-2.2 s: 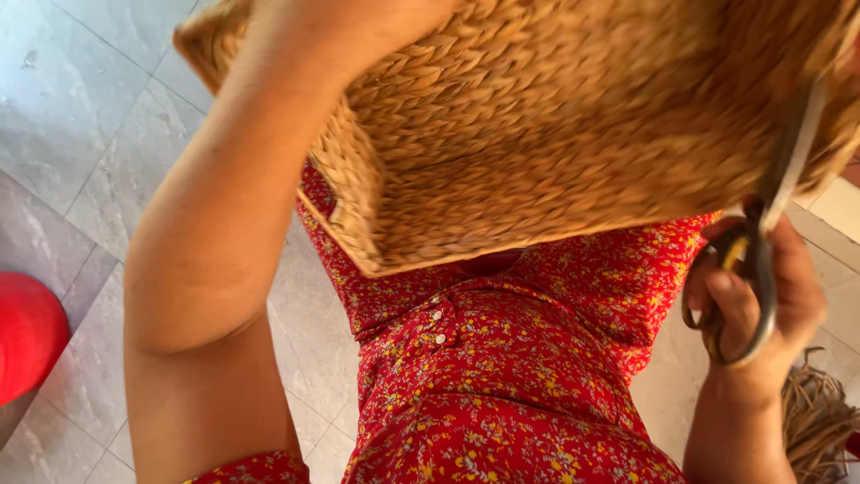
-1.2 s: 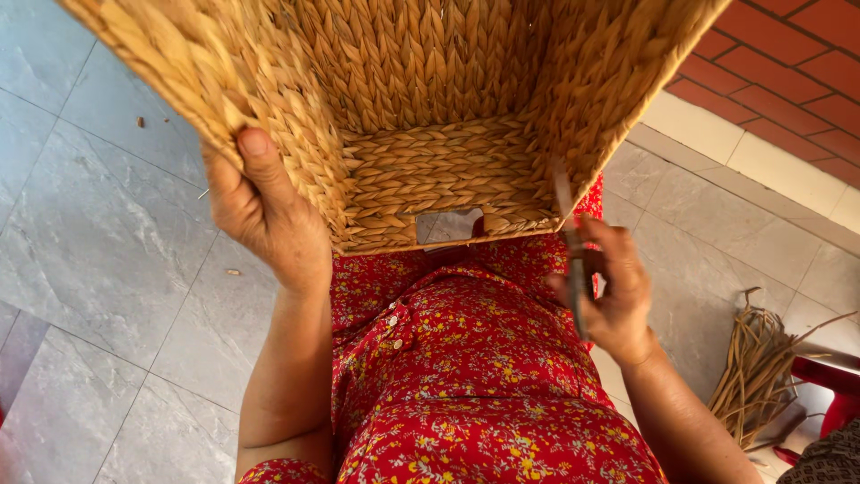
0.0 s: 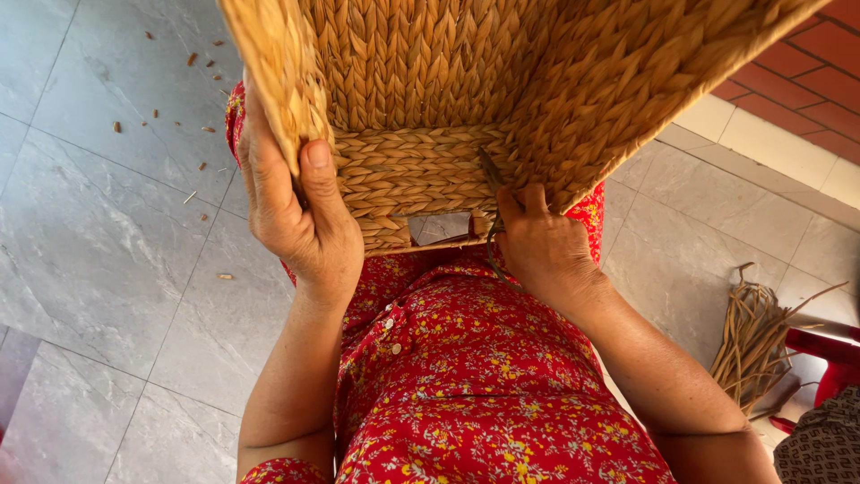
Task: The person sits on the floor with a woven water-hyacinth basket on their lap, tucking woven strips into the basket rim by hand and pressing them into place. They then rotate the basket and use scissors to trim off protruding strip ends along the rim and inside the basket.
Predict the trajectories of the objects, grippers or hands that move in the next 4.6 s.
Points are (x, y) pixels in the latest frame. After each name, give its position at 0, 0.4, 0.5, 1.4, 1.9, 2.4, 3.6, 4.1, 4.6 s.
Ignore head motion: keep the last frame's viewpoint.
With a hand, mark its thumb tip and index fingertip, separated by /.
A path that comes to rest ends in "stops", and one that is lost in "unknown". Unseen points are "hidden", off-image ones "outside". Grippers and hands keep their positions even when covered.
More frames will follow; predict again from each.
woven water-hyacinth basket: (437, 81) (433, 73) (431, 75) (436, 58) (429, 65) (418, 45) (453, 38) (417, 39) (411, 21)
metal scissors: (500, 212) (494, 207) (492, 205) (484, 196) (493, 220) (485, 217) (486, 236) (496, 231) (685, 131)
left hand: (312, 140)/(264, 99) (302, 149)/(251, 104) (301, 152)/(247, 109) (303, 156)/(247, 104) (295, 144)/(226, 95) (437, 152)/(476, 113) outside unknown
right hand: (503, 239)/(506, 190) (499, 232)/(503, 190) (495, 229)/(502, 189) (485, 221)/(494, 184) (490, 250)/(496, 198) (485, 252)/(491, 199) (491, 268)/(490, 216) (504, 261)/(500, 209) (663, 167)/(705, 98)

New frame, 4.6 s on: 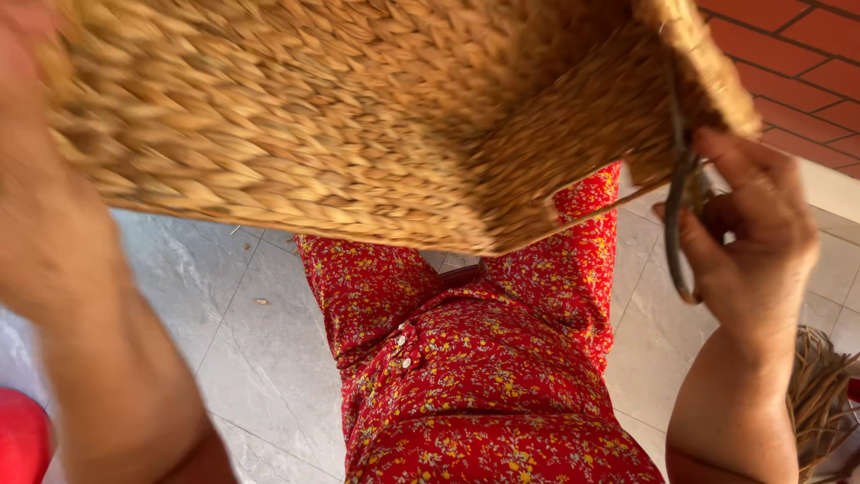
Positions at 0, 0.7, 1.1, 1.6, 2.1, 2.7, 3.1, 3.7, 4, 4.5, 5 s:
woven water-hyacinth basket: (430, 94) (440, 143) (442, 147) (453, 145) (449, 149) (447, 152) (447, 152) (448, 147) (447, 148) (448, 142) (447, 156)
metal scissors: (685, 175) (534, 246) (529, 252) (533, 254) (534, 258) (527, 255) (528, 251) (530, 246) (530, 247) (521, 242) (528, 241)
left hand: (58, 34)/(81, 50) (263, 259)/(281, 252) (261, 271)/(231, 268) (481, 190)/(479, 183) (466, 194)/(472, 191) (454, 198)/(466, 189) (463, 197)/(469, 194) (457, 199)/(471, 191) (457, 202)/(474, 191) (457, 202)/(475, 193) (448, 203)/(466, 193)
right hand: (668, 207)/(700, 147) (541, 280)/(538, 230) (537, 289)/(528, 239) (539, 287)/(536, 240) (535, 289)/(536, 241) (538, 281)/(525, 236) (539, 281)/(524, 238) (541, 274)/(524, 232) (543, 274)/(524, 235) (532, 272)/(511, 229) (539, 273)/(527, 227)

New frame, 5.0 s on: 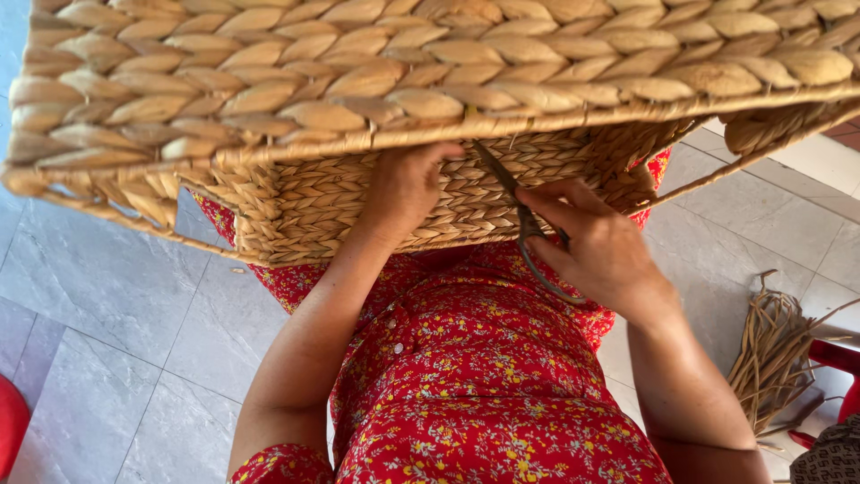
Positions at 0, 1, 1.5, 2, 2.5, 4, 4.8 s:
metal scissors: (524, 211) (487, 204) (494, 199) (487, 209) (487, 214) (486, 188) (488, 189)
left hand: (437, 167)/(456, 157) (398, 153)/(392, 137) (418, 150)/(422, 130) (439, 142)/(465, 135) (475, 124)/(471, 105) (455, 126)/(460, 117) (440, 112)/(441, 108)
right hand: (534, 244)/(524, 195) (495, 233)/(485, 185) (505, 232)/(494, 185) (499, 241)/(488, 195) (498, 250)/(486, 202) (491, 221)/(490, 167) (492, 221)/(489, 168)

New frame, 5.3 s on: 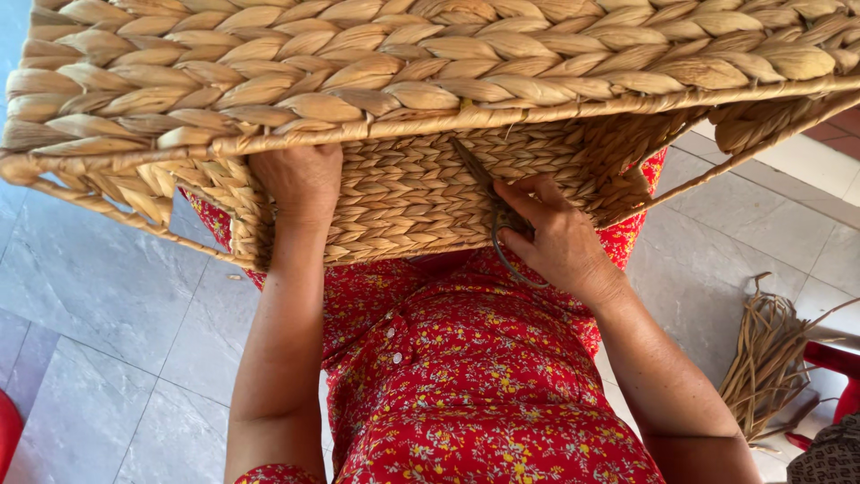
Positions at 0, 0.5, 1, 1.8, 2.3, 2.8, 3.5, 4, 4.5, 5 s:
woven water-hyacinth basket: (437, 110) (431, 108) (431, 114) (435, 102) (439, 135) (418, 96) (430, 54) (445, 46) (461, 21) (482, 10)
metal scissors: (497, 202) (465, 201) (463, 200) (474, 218) (517, 241) (520, 224) (532, 198) (717, 137) (656, 123) (669, 132)
left hand: (328, 119)/(312, 110) (381, 150)/(400, 138) (378, 155)/(402, 135) (382, 166)/(407, 153) (423, 183)/(422, 147) (452, 213)/(419, 136) (465, 196)/(433, 125) (479, 206)/(447, 158) (255, 94)/(227, 52) (263, 62)/(232, 9)
right hand: (505, 236)/(498, 180) (478, 235)/(464, 180) (474, 231)/(460, 180) (488, 245)/(473, 196) (523, 268)/(515, 213) (527, 265)/(526, 209) (530, 232)/(542, 177) (650, 162)/(731, 121) (618, 140)/(668, 82) (626, 148)/(682, 89)

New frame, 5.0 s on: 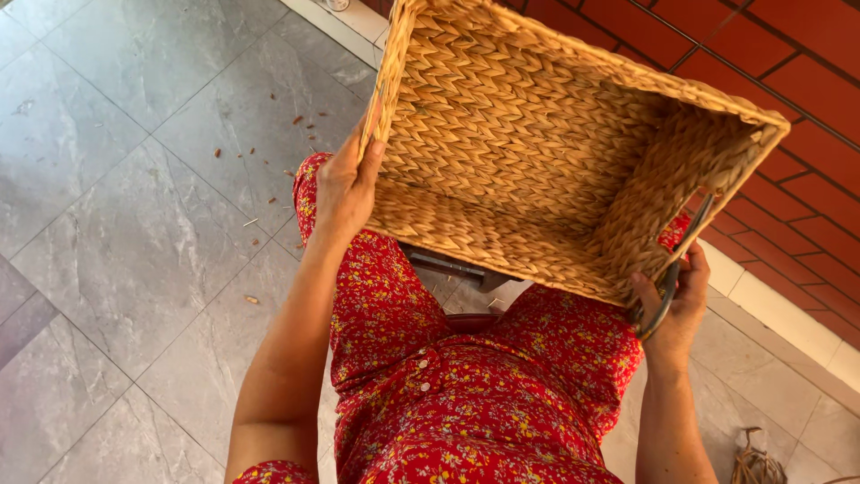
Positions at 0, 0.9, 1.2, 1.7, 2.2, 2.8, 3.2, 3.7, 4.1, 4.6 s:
woven water-hyacinth basket: (544, 148) (509, 198) (508, 198) (500, 208) (516, 176) (512, 189) stops
metal scissors: (672, 269) (555, 272) (564, 273) (568, 275) (614, 245) (478, 302) (466, 297) (460, 292) stops
left hand: (379, 142)/(371, 105) (439, 284)/(434, 284) (388, 173)/(385, 160) (447, 144)/(438, 143) (421, 189)/(411, 159) (414, 193)/(402, 163) (432, 239)/(427, 235) (438, 237)/(428, 237) stops
right hand: (636, 274)/(684, 239) (536, 280)/(563, 242) (541, 283)/(575, 252) (535, 277)/(584, 248) (607, 224)/(639, 196) (473, 329)/(481, 279) (473, 315)/(468, 273) (462, 312)/(462, 270) stops

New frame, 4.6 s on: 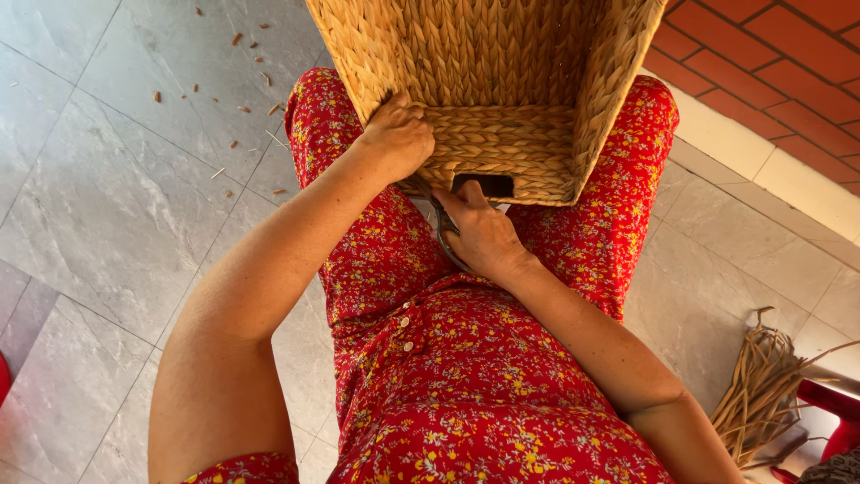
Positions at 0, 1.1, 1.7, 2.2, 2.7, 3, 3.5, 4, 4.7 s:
woven water-hyacinth basket: (490, 74) (490, 30) (516, 26) (513, 35) (491, 57) (453, 104) (439, 105) (431, 113) (435, 111)
metal scissors: (441, 212) (522, 182) (529, 181) (528, 190) (596, 206) (571, 205) (564, 210) (556, 218) (555, 224)
left hand: (413, 150)/(403, 154) (303, 133)/(281, 111) (401, 96)/(374, 47) (392, 84)/(372, 43) (316, 20)/outside (333, 27)/(393, 6) (499, 171)/(499, 103) (481, 225)/(493, 176) (433, 164)/(452, 156)
right hand: (454, 235)/(439, 186) (506, 204)/(529, 157) (510, 196)/(534, 153) (507, 213)/(536, 163) (566, 226)/(608, 176) (556, 236)/(580, 187) (552, 234)/(568, 190) (543, 241)/(560, 194) (546, 250)/(558, 206)

